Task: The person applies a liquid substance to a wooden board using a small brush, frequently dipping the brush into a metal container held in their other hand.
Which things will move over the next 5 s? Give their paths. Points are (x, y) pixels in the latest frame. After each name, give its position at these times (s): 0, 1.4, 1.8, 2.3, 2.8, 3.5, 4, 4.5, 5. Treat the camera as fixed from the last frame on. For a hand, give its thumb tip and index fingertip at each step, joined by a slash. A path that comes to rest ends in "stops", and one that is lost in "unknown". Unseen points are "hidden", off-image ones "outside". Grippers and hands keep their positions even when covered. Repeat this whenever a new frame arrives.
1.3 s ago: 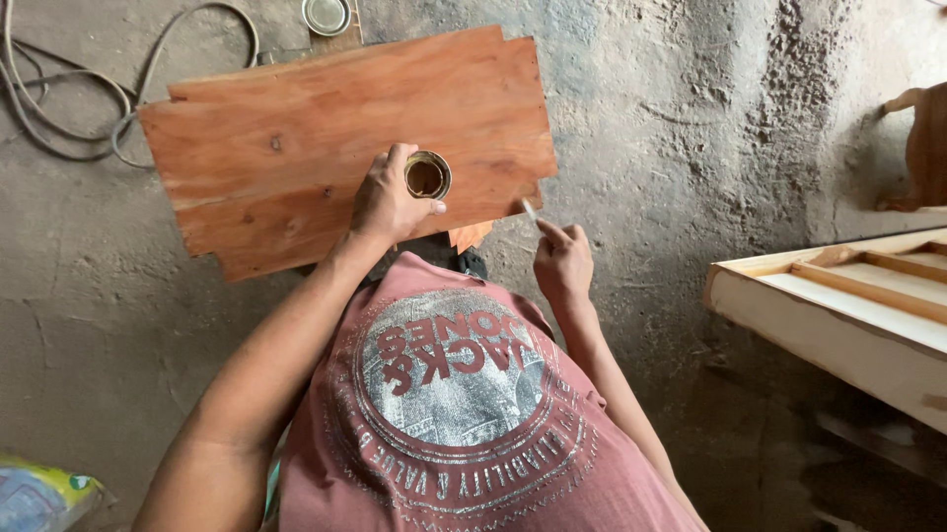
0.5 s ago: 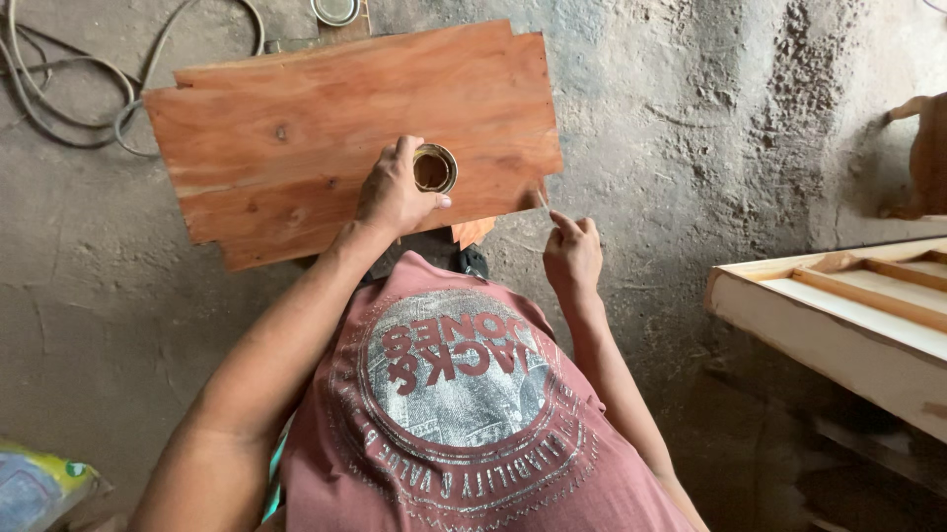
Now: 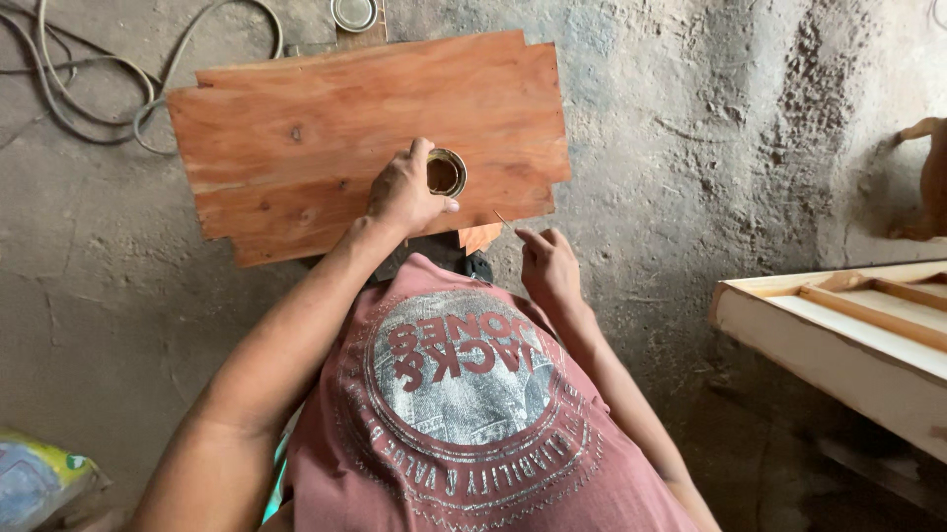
small open metal can: (442, 174) (445, 174) (444, 172) (443, 173) (442, 169) (463, 180) (450, 174) (420, 163) (425, 165)
small flat-bladed applicator tool: (511, 226) (538, 155) (492, 161) (514, 142) (498, 162) (479, 189) (482, 206) (537, 105) (535, 98)
left hand: (456, 208)/(429, 148) (462, 207)/(429, 141) (461, 206)/(427, 141) (459, 208)/(424, 142) (460, 202)/(426, 149) (469, 214)/(454, 151) (451, 197)/(435, 145) (444, 189)/(403, 146) (446, 191)/(401, 144)
right hand: (528, 247)/(518, 236) (558, 167)/(545, 158) (507, 174)/(500, 161) (522, 162)/(513, 154) (516, 184)/(508, 167) (504, 202)/(488, 193) (513, 208)/(499, 199) (564, 118)/(549, 108) (562, 105)/(545, 96)

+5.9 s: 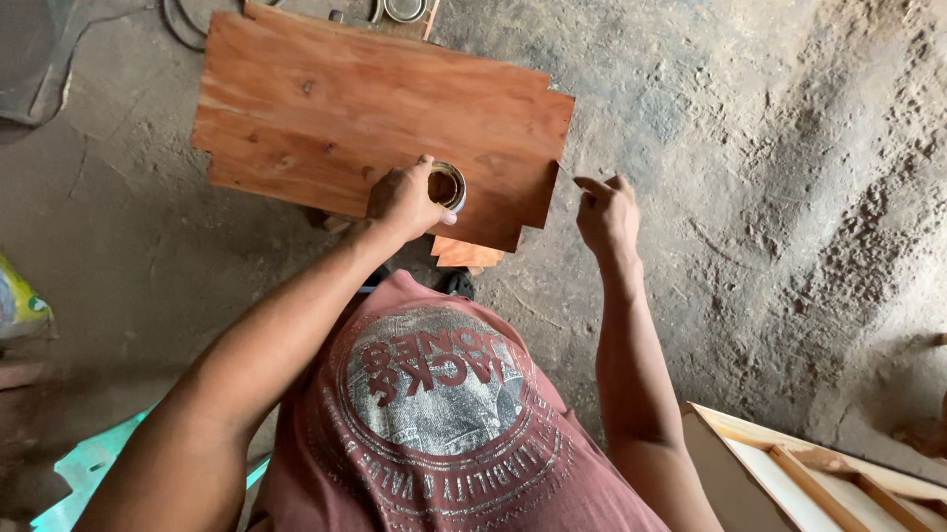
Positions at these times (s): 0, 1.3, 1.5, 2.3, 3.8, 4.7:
small open metal can: (442, 188) (443, 190) (441, 193) (439, 194) (456, 224) (330, 185)
small flat-bladed applicator tool: (570, 176) (572, 137) (570, 137) (518, 206) (463, 233) (430, 265)
left hand: (451, 220)/(430, 163) (450, 226)/(426, 161) (448, 227)/(425, 162) (452, 205)/(451, 174) (466, 246)/(453, 196) (337, 224)/(313, 149)
right hand: (585, 196)/(571, 186) (592, 159)/(580, 145) (586, 157)/(575, 142) (543, 230)/(527, 209) (483, 248)/(478, 240) (434, 288)/(435, 275)

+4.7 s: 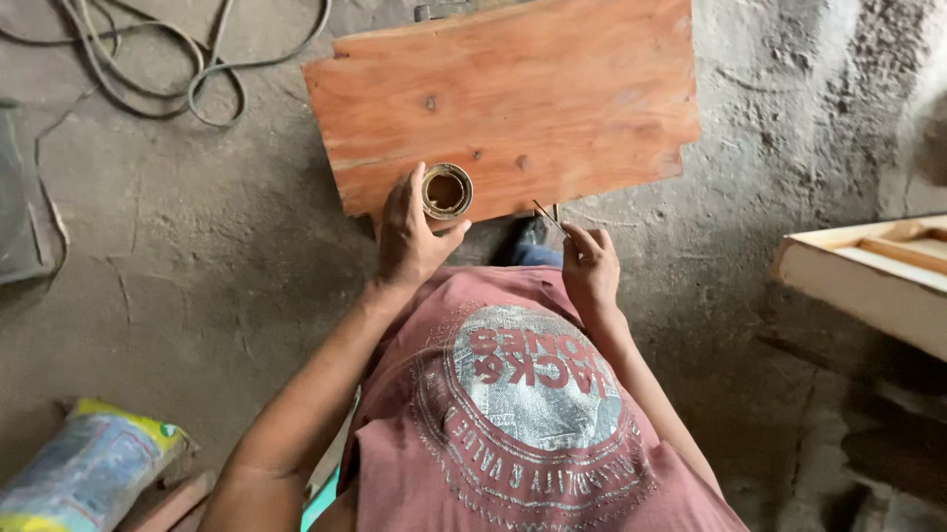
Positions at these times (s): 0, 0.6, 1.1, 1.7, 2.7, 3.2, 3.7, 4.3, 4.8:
small flat-bladed applicator tool: (553, 220) (538, 232) (535, 226) (537, 224) (557, 231) (585, 233) (603, 222) (541, 189) (534, 194)
right hand: (568, 239)/(563, 227) (545, 259)/(544, 240) (545, 253)/(542, 237) (541, 251)/(537, 237) (562, 251)/(557, 239) (592, 248)/(588, 234) (605, 245)/(602, 232) (549, 212)/(546, 199) (546, 213)/(541, 199)

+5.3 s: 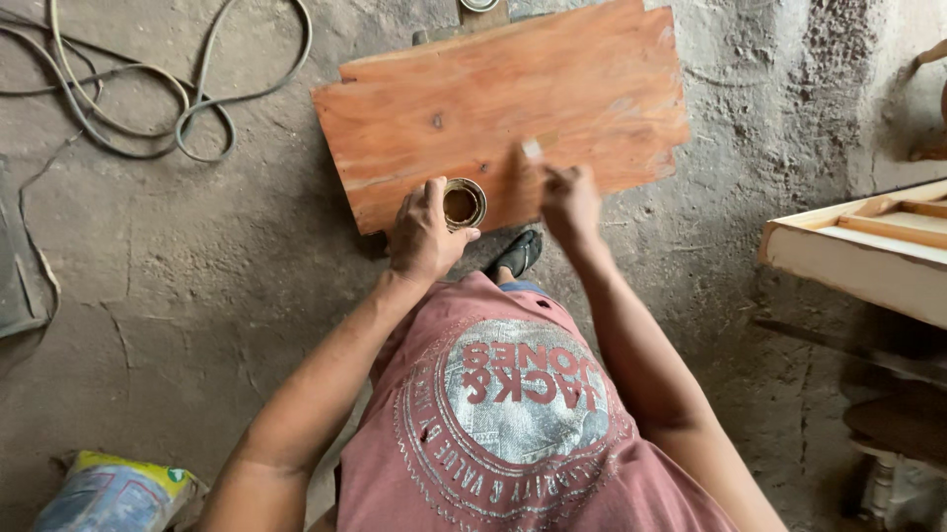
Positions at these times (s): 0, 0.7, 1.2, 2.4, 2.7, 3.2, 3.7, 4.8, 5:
small flat-bladed applicator tool: (540, 161) (567, 161) (603, 145) (635, 143) (536, 173) (533, 142) (514, 153) (530, 157) (552, 168)
left hand: (476, 233)/(445, 182) (479, 234)/(447, 186) (482, 237)/(452, 193) (486, 238)/(455, 191) (488, 237)/(458, 193) (485, 235)/(455, 190) (488, 233)/(457, 188) (491, 238)/(459, 194) (492, 245)/(455, 188)
right hand: (551, 177)/(543, 162) (581, 176)/(572, 166) (596, 165)/(592, 155) (637, 167)/(625, 149) (550, 189)/(544, 187) (555, 157)/(541, 144) (536, 171)/(528, 156) (552, 174)/(545, 159) (573, 187)/(558, 175)

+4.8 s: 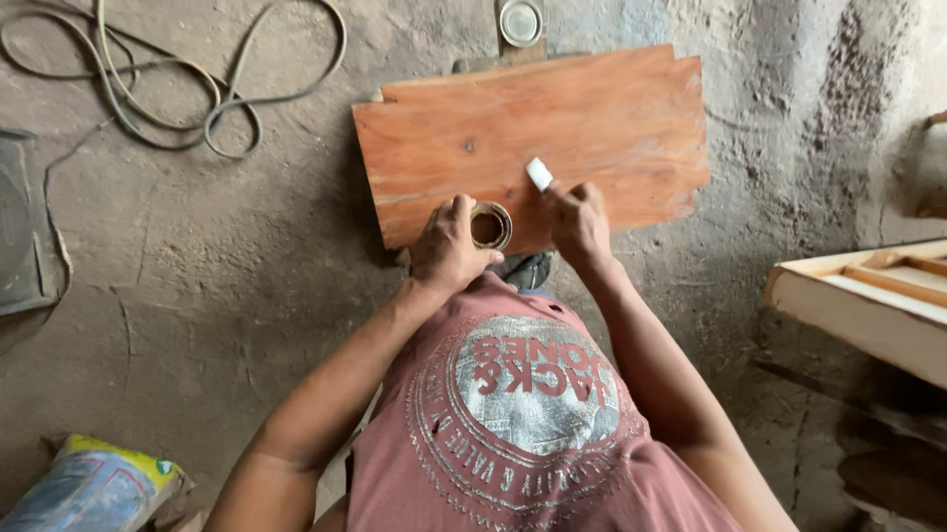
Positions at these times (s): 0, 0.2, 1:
small open metal can: (488, 228) (486, 230) (468, 226)
small flat-bladed applicator tool: (545, 182) (566, 194) (555, 219)
left hand: (500, 256)/(473, 210) (500, 262)/(470, 204) (482, 244)/(455, 200)
right hand: (564, 200)/(559, 185) (584, 214)/(571, 201) (584, 236)/(575, 229)

